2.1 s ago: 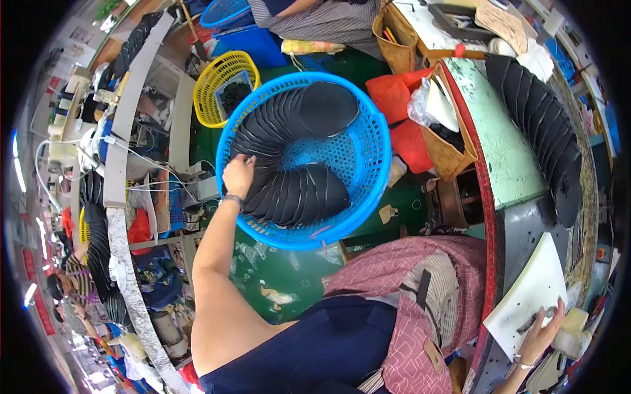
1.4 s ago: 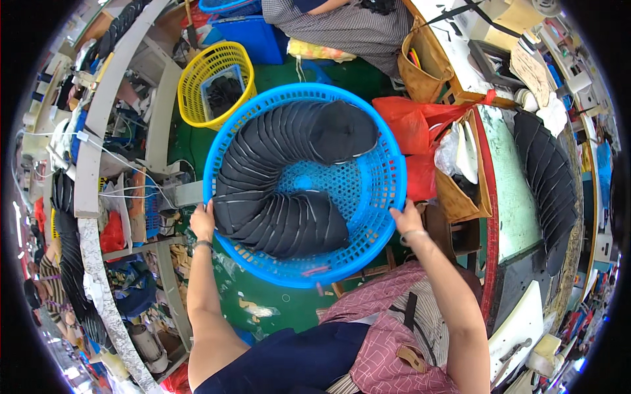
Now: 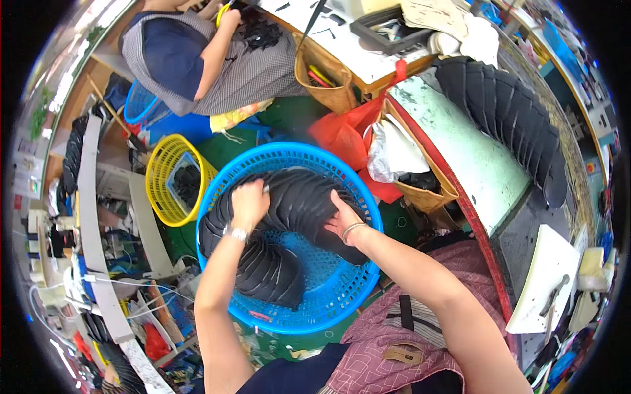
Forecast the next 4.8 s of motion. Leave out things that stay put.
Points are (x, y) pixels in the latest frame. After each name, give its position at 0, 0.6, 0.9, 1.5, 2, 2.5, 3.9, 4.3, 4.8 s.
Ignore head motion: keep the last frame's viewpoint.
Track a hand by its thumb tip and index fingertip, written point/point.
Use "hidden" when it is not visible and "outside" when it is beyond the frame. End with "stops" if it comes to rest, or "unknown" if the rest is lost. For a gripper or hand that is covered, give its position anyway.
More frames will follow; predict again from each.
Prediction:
hammer with wooden handle: (552, 307) (552, 307) (552, 307) (552, 307) (552, 307) (544, 322) (539, 338) (532, 384) (540, 378)
metal hole punch: (266, 188) (405, 234) (476, 257) (557, 282) (573, 246) hidden (521, 307) (512, 332) (518, 328)
bundle of black shoe uppers: (304, 205) (331, 222) (556, 287) (569, 201) (580, 220) (596, 257) (598, 279) stops
black shoe upper with white zigzag: hidden hidden hidden hidden (572, 221) (587, 258) (526, 317) stops
left hand: (263, 193)/(260, 184) (209, 266)/(199, 248) outside (559, 272)/(561, 269) (565, 259)/(569, 245) (565, 289)/(566, 284) (518, 316)/(518, 312) (509, 328)/(514, 326) (516, 325)/(520, 320)
right hand: (330, 191)/(326, 204) (348, 244)/(333, 233) (585, 286)/(574, 251) (592, 210)/(582, 214) (580, 229)/(572, 236) (531, 328)/(541, 325) (524, 343)/(528, 337) (517, 373)/(521, 365) (525, 372)/(526, 369)

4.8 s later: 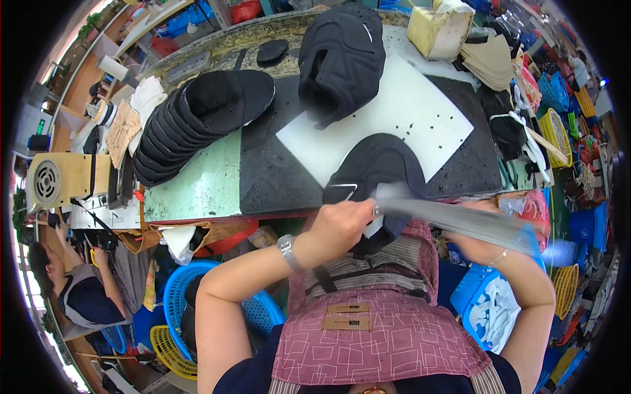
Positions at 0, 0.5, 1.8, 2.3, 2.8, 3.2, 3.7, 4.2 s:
hammer with wooden handle: (468, 222) (451, 208) (444, 203) (438, 210) (448, 210) (461, 193) (539, 181) (562, 190)
metal hole punch: (377, 210) (377, 192) (365, 153) (361, 191) (378, 198) (366, 184) (365, 178) (371, 173)
black shoe upper with white zigzag: (375, 189) (379, 188) (377, 194) (363, 182) stops
left hand: (368, 212)/(366, 204) (367, 196)/(362, 191) (366, 151)/(366, 151) (367, 196)/(369, 195) (379, 213)/(378, 204) (371, 193)/(367, 189) (370, 185)/(367, 181) (371, 180)/(366, 179)
right hand: (449, 229)/(451, 220) (445, 225)/(450, 215) (442, 224)/(446, 206) (436, 231)/(448, 224) (444, 236)/(440, 216) (457, 222)/(459, 208) (481, 205)/(485, 205) (517, 207)/(509, 202)

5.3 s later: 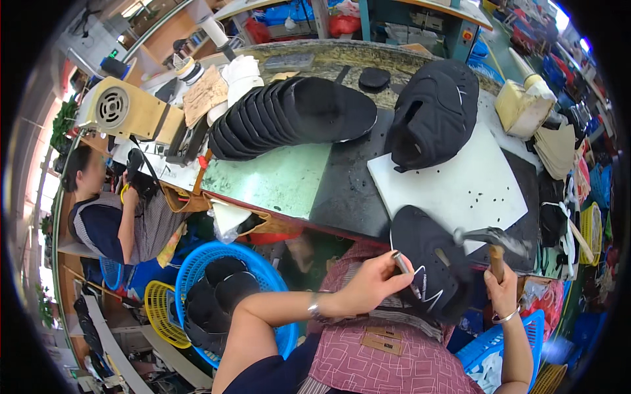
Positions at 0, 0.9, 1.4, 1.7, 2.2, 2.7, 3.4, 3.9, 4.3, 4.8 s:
hammer with wooden handle: (495, 254) (310, 102) (312, 71) (340, 41) (533, 201) (471, 252) (473, 250) (494, 268) (489, 272) (504, 259)
metal hole punch: (403, 268) (221, 130) (241, 73) (298, 87) (422, 161) (423, 195) (420, 243) (418, 236) (418, 227) (421, 219)
nested row of black shoe uppers: (288, 116) (287, 112) (292, 77) stops
black shoe upper with white zigzag: hidden hidden hidden (434, 112) (434, 116) (440, 238) stops
left hand: (412, 277)/(411, 274) (215, 132)/(217, 129) (243, 73)/(240, 75) (309, 95)/(309, 93) (419, 171)/(418, 165) (418, 306)/(422, 303) (421, 254)/(419, 248) (421, 244)/(420, 241) (424, 238)/(420, 233) (426, 227)/(423, 223)
right hand: (486, 275)/(489, 276) (289, 107)/(299, 110) (302, 77)/(308, 75) (320, 40)/(326, 35) (515, 214)/(508, 202) (468, 271)/(471, 251) (469, 269)/(476, 258) (484, 285)/(489, 271) (481, 289)/(483, 277) (494, 273)/(495, 263)

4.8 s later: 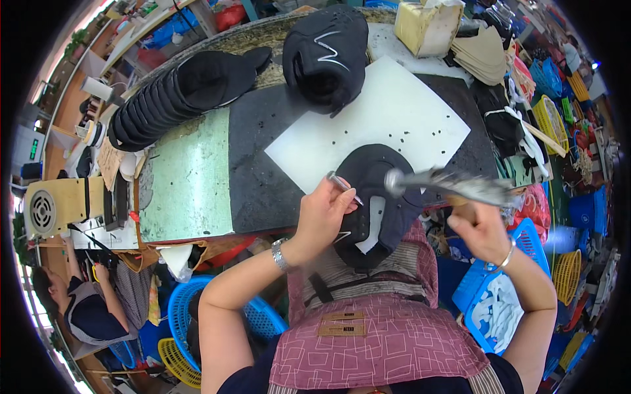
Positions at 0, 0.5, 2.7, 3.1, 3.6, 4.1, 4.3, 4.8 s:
hammer with wooden handle: (457, 197) (463, 193) (470, 243) (557, 249) (474, 223) (459, 212) (436, 212) (340, 142)
metal hole punch: (344, 187) (346, 179) (388, 222) (373, 202) (384, 199) (380, 194) (320, 164) (200, 211)
black shoe upper with white zigzag: (377, 202) (376, 204) (359, 197) (359, 199) (360, 197) (358, 196) (360, 202) (169, 182)
left hand: (352, 193)/(348, 190) (352, 183)/(350, 184) (378, 224)/(373, 214) (371, 208)/(368, 201) (374, 198)/(369, 192) (371, 193)/(368, 186) (325, 167)/(327, 165) (196, 221)/(191, 212)
right hand: (451, 218)/(449, 204) (455, 214)/(454, 200) (459, 248)/(466, 249) (471, 246)/(473, 242) (460, 244)/(461, 232) (456, 230)/(460, 223) (435, 233)/(442, 224) (365, 127)/(339, 112)

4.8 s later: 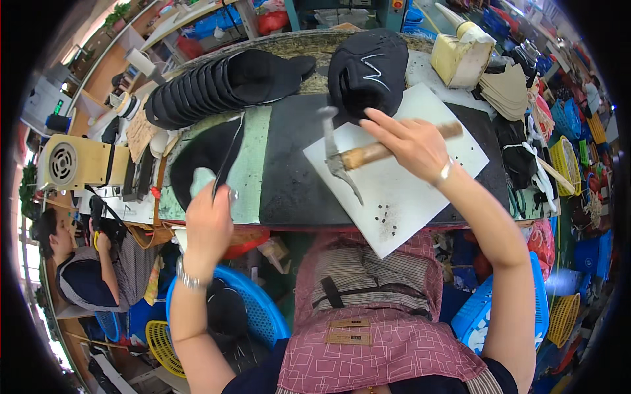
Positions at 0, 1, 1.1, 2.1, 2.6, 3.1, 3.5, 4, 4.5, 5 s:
hammer with wooden handle: (373, 153) (389, 272) (407, 241) (439, 235) (442, 242) (449, 223) (478, 213) (452, 216) (452, 215) (447, 231)
metal hole punch: (233, 195) (374, 179) (367, 170) (363, 213) (374, 217) (385, 221) (387, 206) (385, 198) (366, 165) (382, 213)
black shoe upper with white zigzag: (366, 82) (390, 201) (385, 209) (385, 210) (384, 205) (384, 204) (390, 205) (388, 206) (383, 206) (382, 206)
left hand: (227, 204)/(224, 194) (375, 183)/(371, 181) (373, 176)/(368, 167) (366, 220)/(365, 217) (375, 234)/(373, 226) (384, 226)/(381, 218) (382, 209)/(377, 202) (383, 204)/(378, 197) (369, 169)/(363, 167) (386, 219)/(385, 218)
right hand: (395, 143)/(376, 126) (406, 280)/(402, 260) (417, 256)/(418, 236) (437, 256)/(437, 237) (444, 254)/(444, 242) (439, 246)/(446, 237) (461, 237)/(459, 228) (453, 229)/(459, 221) (463, 242)/(463, 212) (454, 257)/(456, 227)

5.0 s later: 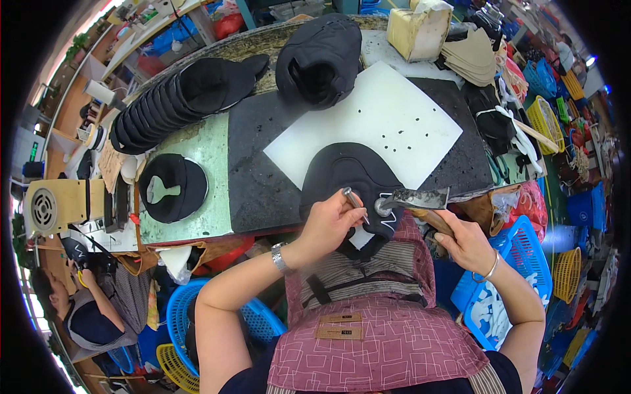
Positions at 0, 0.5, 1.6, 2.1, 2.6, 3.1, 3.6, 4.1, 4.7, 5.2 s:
hammer with wooden handle: (427, 213) (431, 224) (449, 197) (471, 179) (430, 208) (326, 62) (349, 175) (399, 184) (411, 205) (418, 216)
metal hole punch: (355, 204) (351, 197) (351, 184) (352, 177) (302, 170) (181, 180) (266, 136) (324, 152) (339, 210) (332, 198)
black shoe upper with white zigzag: (352, 197) (354, 199) (354, 199) (355, 201) (356, 199) (173, 151) (180, 186) stops
black shoe upper with white zigzag: (317, 67) (317, 67) (317, 67) (317, 67) (317, 67) (321, 70) (335, 139) (363, 189) (359, 196) (363, 197)
left hand: (360, 210)/(359, 208) (358, 202)/(355, 201) (362, 191)/(356, 188) (359, 181)/(355, 181) (303, 165)/(307, 163) (185, 188)/(176, 180) (254, 138)/(271, 131) (331, 154)/(332, 153) (343, 215)/(342, 213) (339, 200)/(338, 202)
right hand: (439, 238)/(436, 207) (436, 251)/(444, 243) (454, 228)/(460, 221) (467, 213)/(475, 210) (437, 238)/(446, 230) (349, 77)/(356, 56) (404, 162)/(399, 141) (412, 209)/(419, 199) (420, 224)/(428, 217) (426, 240)/(437, 233)

